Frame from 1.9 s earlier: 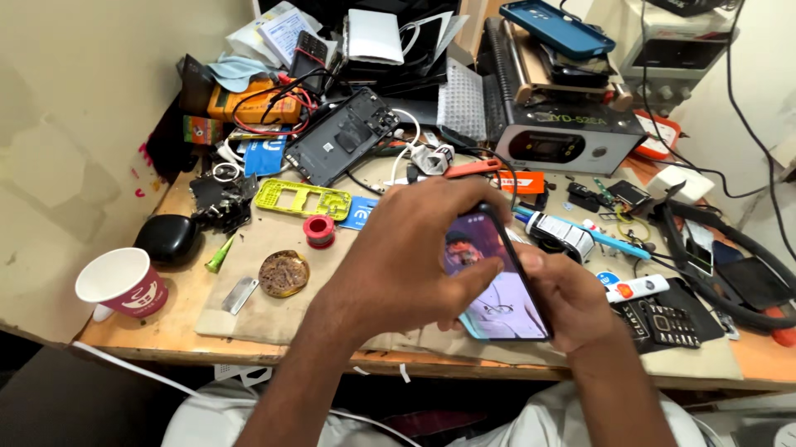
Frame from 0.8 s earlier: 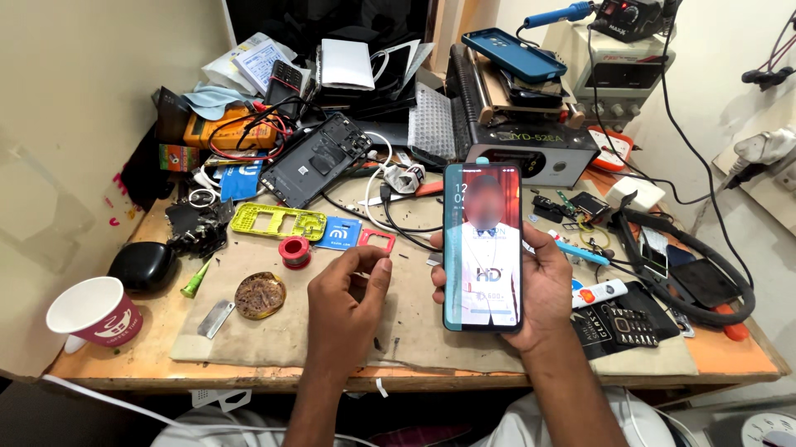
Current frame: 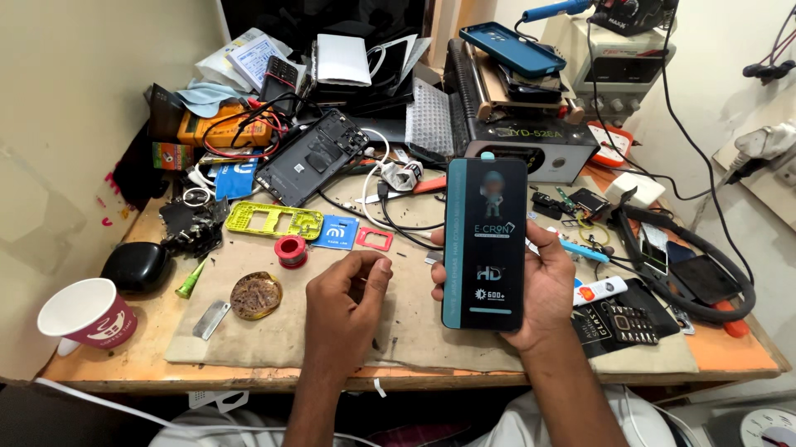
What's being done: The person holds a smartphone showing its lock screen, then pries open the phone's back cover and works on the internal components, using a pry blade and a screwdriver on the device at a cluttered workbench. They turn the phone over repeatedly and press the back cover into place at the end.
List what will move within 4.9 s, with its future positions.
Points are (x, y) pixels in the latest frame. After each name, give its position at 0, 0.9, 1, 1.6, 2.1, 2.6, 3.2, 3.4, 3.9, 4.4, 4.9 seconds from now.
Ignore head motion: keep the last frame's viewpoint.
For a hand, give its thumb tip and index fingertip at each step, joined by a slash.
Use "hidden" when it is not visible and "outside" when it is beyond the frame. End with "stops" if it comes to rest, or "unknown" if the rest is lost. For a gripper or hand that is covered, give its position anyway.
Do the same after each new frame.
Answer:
dark blue smartphone: (484, 243) (483, 240) (484, 238) (487, 239) (487, 240) (488, 236) (489, 234) (486, 234) (487, 237) (489, 240) (433, 246)
left hand: (385, 262)/(386, 265) (385, 259)/(387, 265) (385, 259)/(387, 265) (384, 260)/(386, 265) (383, 262)/(385, 267) (385, 257)/(388, 265) (385, 257)/(387, 262) (387, 255)/(389, 261) (387, 259)/(387, 266) (388, 258)/(390, 266) (318, 239)/(325, 239)
right hand: (534, 222)/(456, 210) (533, 218)/(457, 211) (535, 217)/(459, 209) (539, 218)/(462, 202) (539, 217)/(460, 207) (539, 214)/(463, 200) (537, 213)/(464, 196) (538, 214)/(461, 197) (537, 218)/(462, 205) (539, 216)/(461, 204) (434, 278)/(423, 230)

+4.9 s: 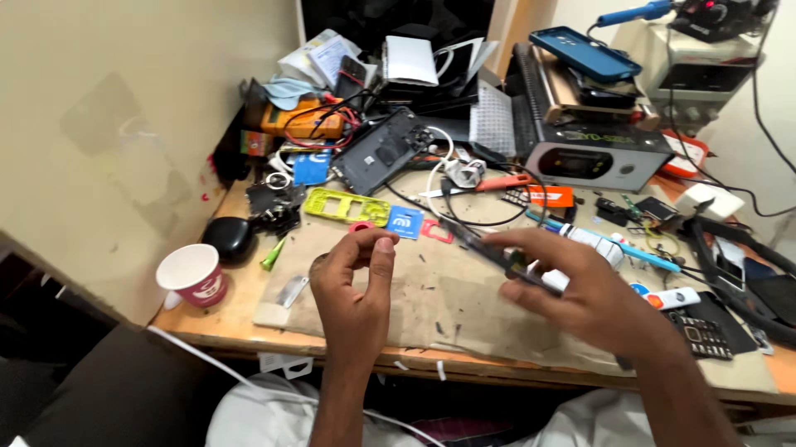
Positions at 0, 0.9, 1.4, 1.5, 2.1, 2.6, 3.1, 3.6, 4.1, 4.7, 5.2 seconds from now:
dark blue smartphone: (504, 257) (500, 319) (497, 319) (496, 319) (495, 320) (490, 309) (490, 310) (489, 309) (493, 315) (495, 312) (507, 319)
left hand: (388, 241)/(394, 242) (430, 276)/(416, 224) (424, 284)/(424, 256) (413, 289)/(421, 260) (410, 291)/(415, 265) (422, 286)/(417, 270) (427, 289)/(421, 275) (449, 328)/(441, 295) (458, 364)/(455, 287) (456, 348)/(465, 302) (469, 339)/(460, 292)
right hand: (505, 290)/(491, 239) (488, 373)/(477, 298) (487, 371)/(484, 292) (488, 370)/(487, 293) (495, 366)/(500, 292) (520, 364)/(489, 281) (515, 360)/(495, 278) (521, 358)/(499, 270) (516, 363)/(498, 274) (507, 360)/(520, 279) (502, 359)/(529, 308)

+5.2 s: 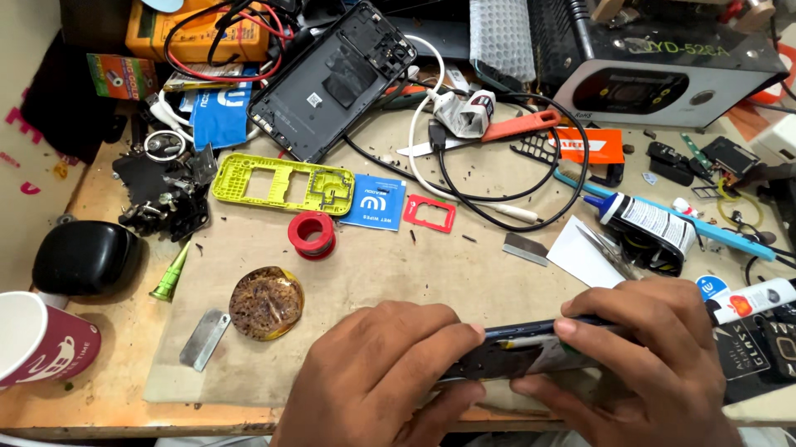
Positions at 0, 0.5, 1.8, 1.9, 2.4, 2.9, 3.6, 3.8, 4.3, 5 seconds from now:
dark blue smartphone: (537, 349) (536, 352) (545, 354) (553, 350) (571, 362) hidden hidden hidden hidden hidden
tiny dark side button: (412, 235) (412, 235) (412, 235) (412, 235) (412, 235) hidden hidden hidden hidden (418, 261)
left hand: (485, 392)/(471, 329) (474, 380)/(463, 323) (480, 388)/(466, 350) (480, 387)/(466, 350) (461, 390)/(479, 368) (459, 392)/(460, 381) (471, 392)/(502, 372) (472, 389)/(499, 365) (467, 387)/(493, 367) (470, 398)/(502, 371)
right hand: (519, 382)/(565, 326) (521, 381)/(564, 330) (590, 398)/(604, 319) (646, 335)/(641, 257) (453, 246)/(433, 233) (478, 192)/(469, 186) (431, 255)/(414, 253) (426, 258)/(409, 257) (413, 210)/(406, 196) (450, 262)/(455, 261)

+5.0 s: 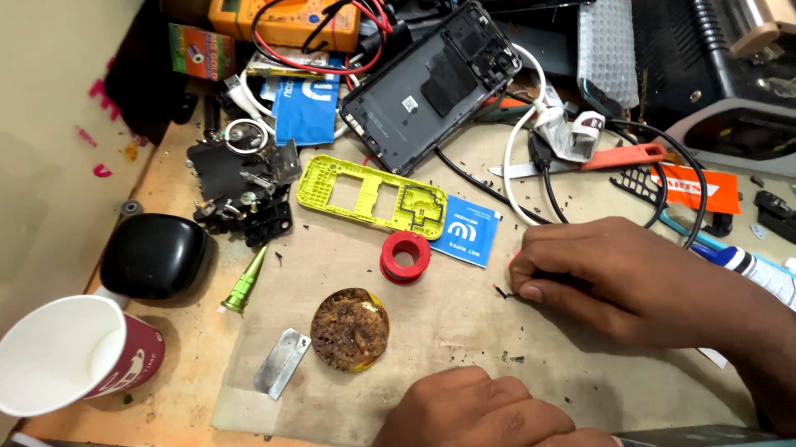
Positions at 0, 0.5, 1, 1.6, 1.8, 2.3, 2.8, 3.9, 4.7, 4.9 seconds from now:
dark blue smartphone: hidden (689, 444) outside outside outside (655, 434) (657, 430) outside (687, 430) (681, 427)
flat metal pry blade: (629, 297) (629, 297) (629, 297) (629, 297) (629, 297) (629, 297) (629, 297) (694, 348) (657, 390) (660, 391)
left hand: outside/(603, 434) outside/(586, 428) outside/(580, 426) outside/(582, 430) outside/(575, 423) (572, 444)/(569, 401) (582, 446)/(563, 398) outside/(605, 434) (596, 432)/(599, 392) (599, 429)/(600, 388)
right hand: (530, 295)/(532, 292) (584, 246)/(568, 246) (581, 308)/(523, 293) (595, 283)/(571, 277) (730, 394)/(697, 393) (776, 393)/(755, 275) outside (726, 359)/(689, 337) (657, 408)/(637, 391) (665, 410)/(646, 393)

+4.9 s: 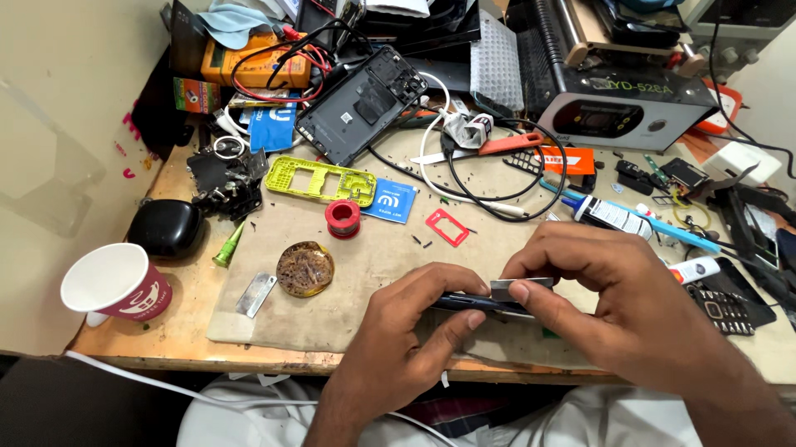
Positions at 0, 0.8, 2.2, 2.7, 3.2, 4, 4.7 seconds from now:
dark blue smartphone: (529, 307) (526, 311) (516, 299) (541, 308) (534, 301) (572, 308) (550, 312)
flat metal pry blade: (519, 288) (511, 283) (493, 286) (515, 277) (520, 274) (530, 253) (530, 297)
left hand: (479, 319)/(477, 290) (498, 326)/(476, 283) (490, 307)/(463, 270) (500, 318)/(468, 276) (503, 314)/(458, 269) (519, 332)/(480, 322) (514, 329)/(474, 315)
right hand: (521, 300)/(511, 292) (506, 297)/(505, 286) (518, 315)/(496, 291) (510, 292)/(517, 288) (512, 286)/(520, 290) (523, 263)/(489, 255) (533, 313)/(515, 298)

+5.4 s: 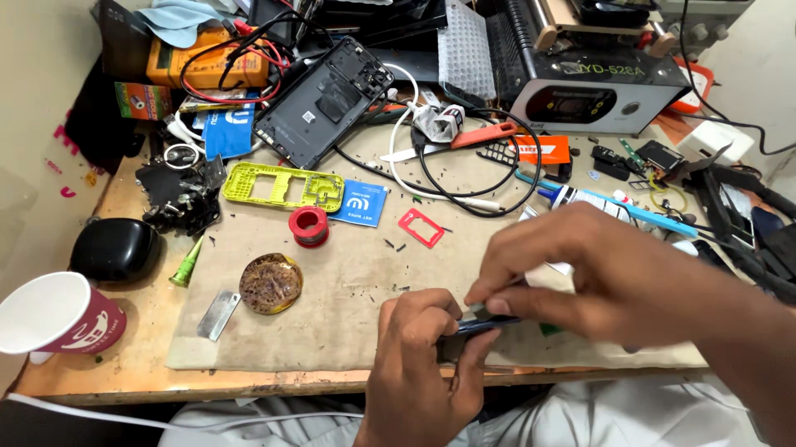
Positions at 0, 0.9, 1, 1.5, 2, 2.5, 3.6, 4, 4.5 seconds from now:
dark blue smartphone: (522, 318) (512, 309) (508, 311) (515, 316) (535, 307) (539, 307) (546, 305) (549, 302) (552, 295)
flat metal pry blade: (488, 305) (494, 280) (499, 285) (496, 285) (541, 276) (550, 282) (572, 285) (570, 280) (530, 245)
left hand: (488, 330)/(449, 315) (489, 325)/(453, 304) (487, 326)/(454, 302) (493, 328)/(457, 309) (497, 328)/(465, 304) (497, 333)/(465, 307) (496, 328)/(467, 306) (497, 326)/(467, 307) (500, 322)/(468, 301)
right hand: (496, 313)/(476, 305) (485, 301)/(487, 310) (487, 308)/(492, 306) (488, 310)/(488, 315) (538, 285)/(518, 285) (542, 302)/(529, 305) (571, 296)/(553, 289) (568, 290)/(549, 291) (525, 254)/(517, 250)

